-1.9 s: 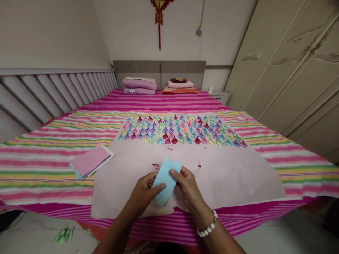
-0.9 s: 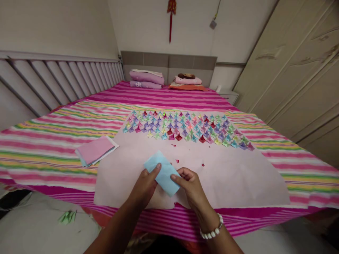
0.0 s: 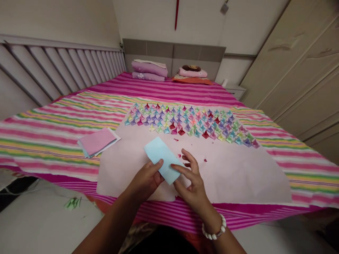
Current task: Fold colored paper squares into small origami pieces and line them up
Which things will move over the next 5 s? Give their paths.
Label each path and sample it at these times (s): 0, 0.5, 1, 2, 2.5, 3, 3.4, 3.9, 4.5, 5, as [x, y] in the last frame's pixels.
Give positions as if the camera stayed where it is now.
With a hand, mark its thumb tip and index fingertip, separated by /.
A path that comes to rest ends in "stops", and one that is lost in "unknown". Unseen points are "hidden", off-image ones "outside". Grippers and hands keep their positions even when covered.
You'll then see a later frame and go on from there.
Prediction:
light blue origami paper: [164, 159] [165, 156] [167, 158] [175, 169] [177, 175] [178, 180] [179, 180] [176, 174] [169, 183] [176, 174]
left hand: [165, 158]/[171, 156] [169, 164]/[175, 160] [172, 165]/[177, 165] [172, 171]/[162, 172] [174, 172]/[173, 167] [175, 173]/[172, 174] [175, 172]/[172, 176] [170, 168]/[168, 172] [174, 166]/[169, 171] [171, 168]/[167, 179]
right hand: [177, 179]/[172, 167] [176, 170]/[175, 172] [176, 167]/[178, 158] [180, 165]/[178, 162] [181, 164]/[182, 166] [174, 167]/[176, 167] [184, 159]/[188, 166] [171, 172]/[171, 170] [164, 181]/[170, 186] [174, 169]/[175, 172]

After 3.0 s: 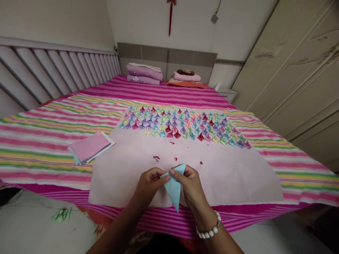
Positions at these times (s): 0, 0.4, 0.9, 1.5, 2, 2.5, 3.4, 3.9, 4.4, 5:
light blue origami paper: [174, 185] [175, 185] [172, 179] [165, 189] [172, 179] [170, 181] [170, 180] [172, 180] [168, 183] [164, 183]
left hand: [171, 178]/[168, 179] [171, 177]/[168, 181] [166, 172]/[164, 177] [170, 171]/[165, 176] [167, 173]/[163, 184] [169, 173]/[173, 187] unknown
right hand: [170, 171]/[173, 171] [180, 163]/[184, 170] [167, 177]/[168, 175] [160, 186]/[166, 192] [170, 174]/[171, 176] [177, 167]/[175, 179] [175, 172]/[173, 175] [171, 175]/[169, 177] [172, 179]/[165, 174] [171, 180]/[161, 174]

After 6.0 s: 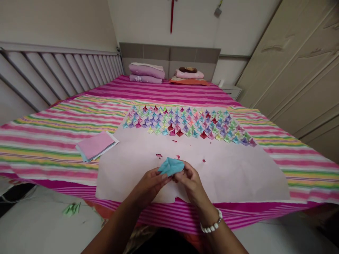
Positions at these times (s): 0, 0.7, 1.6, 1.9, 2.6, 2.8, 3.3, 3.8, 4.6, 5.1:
light blue origami paper: [171, 167] [170, 166] [166, 173] [169, 172] [169, 169] [170, 169] [168, 171] [168, 173] [167, 170] [173, 165]
left hand: [170, 175]/[176, 169] [171, 176]/[170, 178] [168, 172]/[169, 179] [170, 172]/[171, 171] [164, 175]/[164, 166] [164, 175]/[165, 173] [169, 179]/[172, 169] [164, 181]/[174, 177] [167, 169]/[166, 174] [172, 171]/[171, 170]
right hand: [176, 172]/[174, 164] [169, 176]/[170, 181] [166, 182]/[167, 186] [173, 170]/[175, 179] [172, 176]/[171, 176] [172, 176]/[171, 176] [170, 177]/[169, 179] [174, 177]/[173, 175] [171, 173]/[174, 176] [174, 169]/[177, 175]

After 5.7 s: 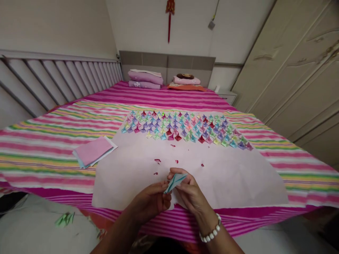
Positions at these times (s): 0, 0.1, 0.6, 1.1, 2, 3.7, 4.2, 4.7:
light blue origami paper: [174, 182] [172, 180] [168, 180] [168, 182] [166, 186] [175, 193] [174, 192] [170, 191]
left hand: [168, 186]/[170, 183] [169, 187]/[171, 185] [163, 186]/[167, 177] [165, 181]/[167, 176] [168, 179]/[163, 165] unknown
right hand: [175, 185]/[173, 170] [175, 180]/[176, 178] [172, 179]/[176, 181] [173, 181]/[173, 179] [168, 183]/[172, 182] [177, 191]/[181, 193] [175, 186]/[179, 192] [172, 187]/[175, 192]

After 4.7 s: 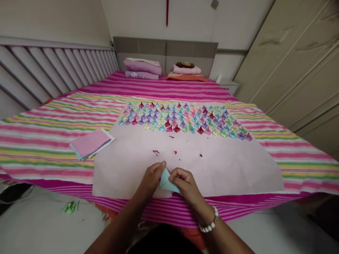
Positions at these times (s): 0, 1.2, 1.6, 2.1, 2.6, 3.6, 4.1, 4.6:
light blue origami paper: [167, 181] [169, 175] [170, 167] [162, 169] [165, 168] [162, 172] [159, 174] [159, 179]
left hand: [167, 162]/[165, 175] [165, 173]/[162, 180] [168, 171]/[164, 163] [164, 172]/[167, 164] [163, 170]/[167, 163] [165, 169]/[165, 161] [164, 172]/[163, 161] [159, 175]/[161, 172]
right hand: [169, 177]/[172, 182] [171, 171]/[171, 174] [170, 170]/[169, 172] [169, 173]/[163, 172] [169, 171]/[165, 167] [172, 168]/[169, 164] [167, 169]/[168, 169] [165, 173]/[165, 171]

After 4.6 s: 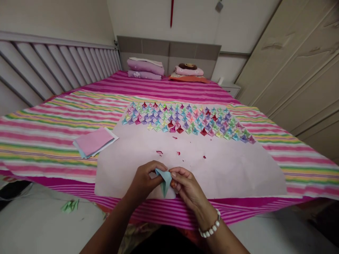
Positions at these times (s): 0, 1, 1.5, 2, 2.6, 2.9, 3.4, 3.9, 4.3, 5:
light blue origami paper: [165, 179] [170, 176] [166, 174] [169, 171] [167, 171] [166, 173] [173, 171] [171, 167] [171, 169] [168, 176]
left hand: [165, 175]/[166, 172] [167, 172]/[169, 165] [170, 176]/[164, 169] [168, 174]/[162, 167] [169, 174]/[166, 164] [167, 174]/[170, 167] [176, 183]/[174, 166] [170, 169]/[170, 173] [173, 168]/[170, 175] [168, 163]/[161, 176]
right hand: [171, 173]/[171, 171] [171, 173]/[168, 170] [170, 171]/[169, 172] [169, 170]/[170, 172] [172, 173]/[168, 173] [172, 174]/[167, 174] [177, 168]/[176, 166] [172, 174]/[172, 170] [169, 175]/[172, 182] [167, 180]/[169, 191]

